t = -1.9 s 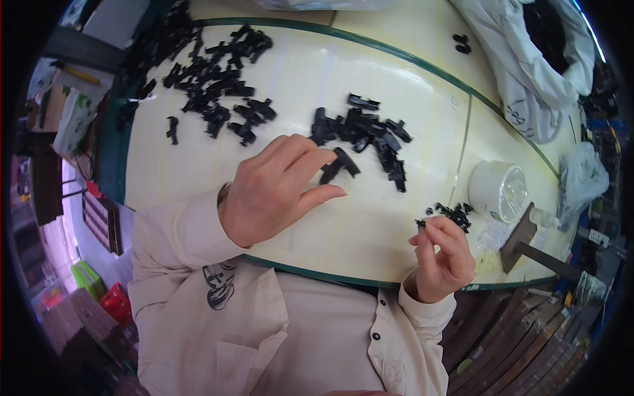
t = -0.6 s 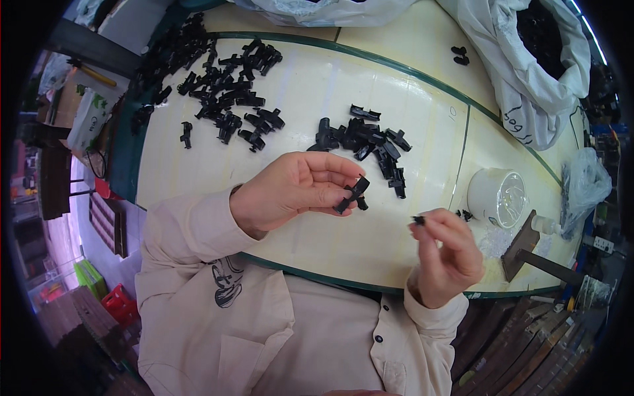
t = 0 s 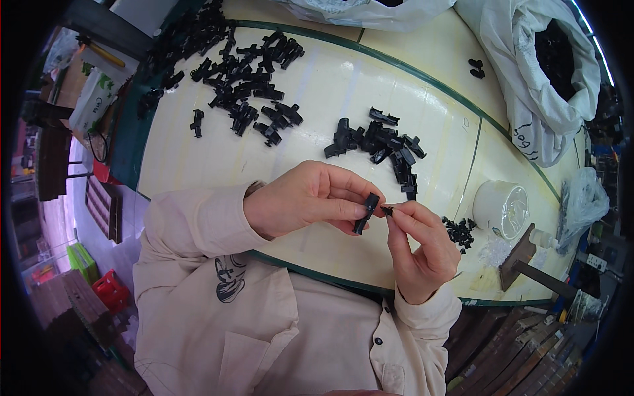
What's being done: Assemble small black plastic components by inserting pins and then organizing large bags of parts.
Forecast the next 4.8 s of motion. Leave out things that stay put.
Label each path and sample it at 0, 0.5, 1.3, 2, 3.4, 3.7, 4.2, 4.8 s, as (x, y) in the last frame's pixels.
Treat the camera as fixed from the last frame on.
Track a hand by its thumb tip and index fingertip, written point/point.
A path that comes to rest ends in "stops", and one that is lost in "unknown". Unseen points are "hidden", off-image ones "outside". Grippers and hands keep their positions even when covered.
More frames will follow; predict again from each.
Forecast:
black plastic clip: (366, 213) (365, 214) (351, 213) (262, 145) stops
black plastic clip: (377, 206) (377, 206) (377, 206) (377, 206) (369, 198) (365, 208) (376, 211) (383, 222)
small black pin: (386, 210) (379, 212) (365, 207) hidden hidden hidden hidden hidden
small black pin: hidden hidden hidden (417, 219) (511, 227) (509, 221) (381, 255) (397, 221)
left hand: (364, 212)/(381, 199) (360, 214)/(380, 199) (350, 216)/(365, 202) (337, 224)/(350, 196) (356, 207)/(365, 184) (354, 211)/(359, 198) (373, 224)/(389, 208) (376, 216)/(392, 216)
right hand: (392, 223)/(400, 211) (386, 224)/(394, 212) (376, 235)/(384, 217) (407, 231)/(418, 222) (509, 237)/(515, 234) (508, 232)/(514, 230) (384, 263)/(392, 253) (397, 237)/(411, 222)

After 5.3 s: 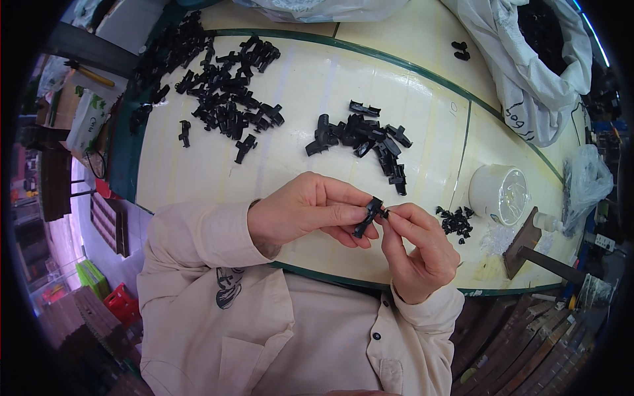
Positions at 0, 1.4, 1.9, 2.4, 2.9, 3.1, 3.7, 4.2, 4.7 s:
black plastic clip: (368, 218) (244, 159) stops
black plastic clip: hidden hidden hidden hidden hidden hidden (347, 168) (358, 170) (376, 212)
small black pin: hidden hidden (364, 245) (374, 221) (379, 213) (420, 211) (504, 202) (474, 212) (412, 223)
left hand: (362, 210)/(378, 210) (228, 161)/(226, 154) (360, 241)/(367, 232) (362, 232)/(370, 220) (366, 206)/(380, 209) (362, 219)/(373, 218) (343, 178)/(356, 141) (340, 187)/(355, 141) (352, 209)/(391, 184)
right hand: (384, 230)/(395, 213) (437, 233)/(444, 230) (371, 247)/(375, 240) (376, 230)/(381, 218) (381, 232)/(382, 215) (387, 235)/(386, 220) (507, 213)/(513, 210) (477, 221)/(489, 213) (410, 233)/(419, 221)

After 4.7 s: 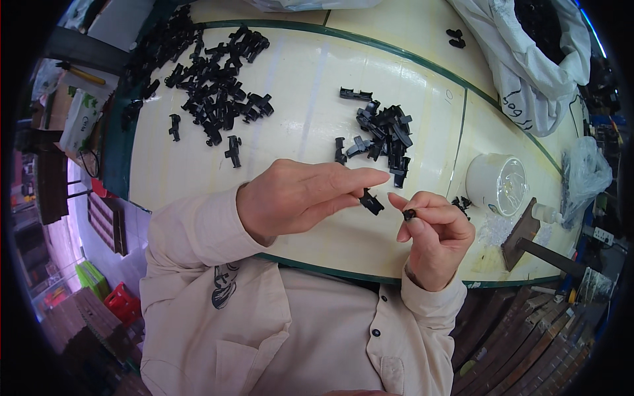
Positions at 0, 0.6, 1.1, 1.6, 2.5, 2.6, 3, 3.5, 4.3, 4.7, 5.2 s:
black plastic clip: (369, 202) (352, 200) (354, 187) (354, 210) (354, 211) (350, 209) (269, 145) (272, 138) stops
small black pin: (408, 214) (391, 209) (386, 201) (374, 206) (366, 202) hidden hidden hidden hidden hidden hidden
small black pin: hidden hidden hidden hidden hidden hidden hidden (432, 199) (384, 209) (380, 209) (381, 216)
left hand: (346, 199)/(386, 173) (353, 181)/(372, 174) (351, 184)/(373, 164) (351, 208)/(369, 202) (350, 213)/(364, 205) (348, 208)/(360, 201) (257, 146)/(257, 132) (335, 170)/(337, 157) (368, 217)/(377, 204) (348, 216)/(368, 199) (354, 226)/(375, 206)
right hand: (406, 225)/(415, 211) (389, 223)/(401, 210) (391, 214)/(397, 205) (380, 224)/(384, 208) (376, 224)/(377, 205) (374, 224)/(374, 204) (512, 211)/(521, 204) (435, 212)/(441, 200) (387, 220)/(390, 206) (383, 223)/(385, 208) (386, 230)/(389, 217)

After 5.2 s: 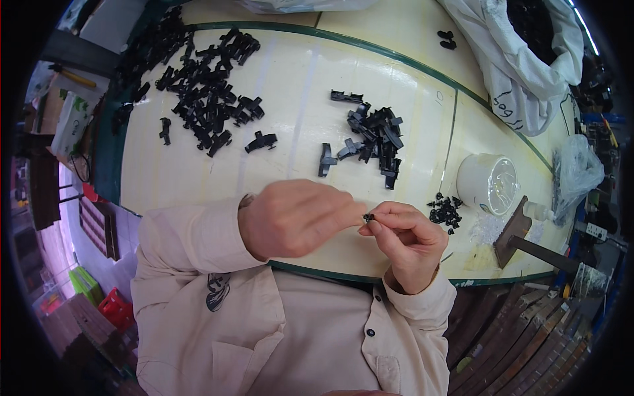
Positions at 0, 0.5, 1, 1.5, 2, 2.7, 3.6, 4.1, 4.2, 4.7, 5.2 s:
black plastic clip: (326, 159) (319, 162) (352, 180) (351, 189) (344, 196) (332, 173) (346, 208) (348, 208) (348, 207) (345, 209) (330, 196)
small black pin: (369, 217) (496, 195) (510, 211) (404, 210) (386, 209) (385, 205) (374, 220) (364, 202) (364, 203) (358, 204) hidden
left hand: (342, 228)/(361, 207) (311, 169)/(304, 157) (345, 179)/(356, 171) (343, 181)/(363, 179) (348, 207)/(358, 174) (346, 182)/(354, 173) (346, 202)/(368, 189) (345, 205)/(360, 195) (344, 203)/(360, 193) (343, 206)/(359, 197) (326, 196)/(337, 180)
right hand: (374, 230)/(376, 217) (498, 205)/(503, 203) (506, 222)/(515, 214) (397, 222)/(411, 210) (385, 220)/(394, 211) (383, 218)/(394, 206) (369, 230)/(377, 220) (373, 216)/(375, 203) (373, 216)/(374, 205) (369, 215)/(368, 204) (376, 217)/(384, 192)

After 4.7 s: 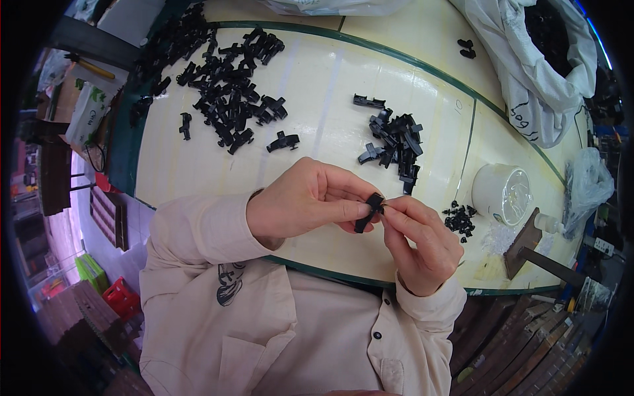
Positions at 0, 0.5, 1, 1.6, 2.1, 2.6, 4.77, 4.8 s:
black plastic clip: (369, 213) (356, 200) (312, 168) (261, 131) stops
black plastic clip: (369, 102) (369, 102) (369, 102) (369, 102) (369, 102) (373, 103) (377, 206) (377, 206)
small black pin: hidden hidden (445, 210) (391, 218) (369, 241) (517, 215) (393, 206) (393, 205)
left hand: (366, 211)/(382, 202) (350, 199)/(361, 185) (287, 131)/(288, 112) (377, 222)/(381, 221) (361, 242)/(358, 245) (349, 113)/(361, 91) (368, 205)/(389, 208) (368, 205)/(389, 207)
right hand: (390, 220)/(391, 209) (397, 223)/(407, 199) (450, 220)/(455, 214) (399, 230)/(401, 219) (375, 251)/(377, 242) (515, 225)/(524, 222) (396, 223)/(407, 207) (396, 222)/(407, 207)

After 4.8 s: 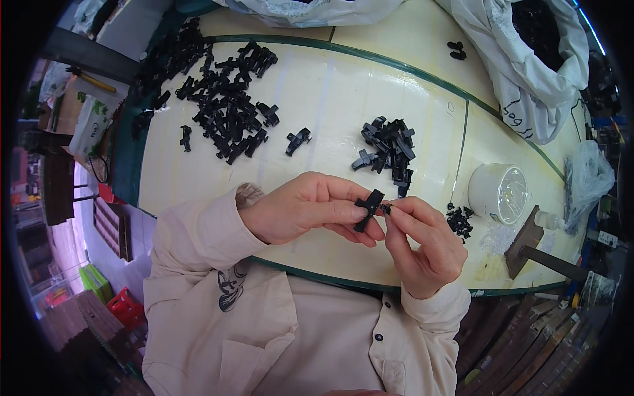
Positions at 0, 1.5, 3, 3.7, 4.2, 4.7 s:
black plastic clip: (369, 210) (299, 132) (285, 133) hidden hidden hidden
small black pin: hidden (452, 200) (375, 249) (402, 243) (409, 243) (415, 247)
heap of black plastic clips: (228, 99) (228, 99) (228, 99) (208, 60) (192, 68) (189, 46)
left hand: (360, 210)/(383, 211) (310, 153)/(304, 132) (358, 247)/(359, 236) (263, 85)/(272, 55) (242, 78)/(224, 47) (229, 43)/(207, 22)
right hand: (389, 226)/(398, 209) (451, 210)/(457, 207) (388, 251)/(385, 246) (409, 248)/(409, 246) (413, 249)/(415, 246) (422, 253)/(423, 249)

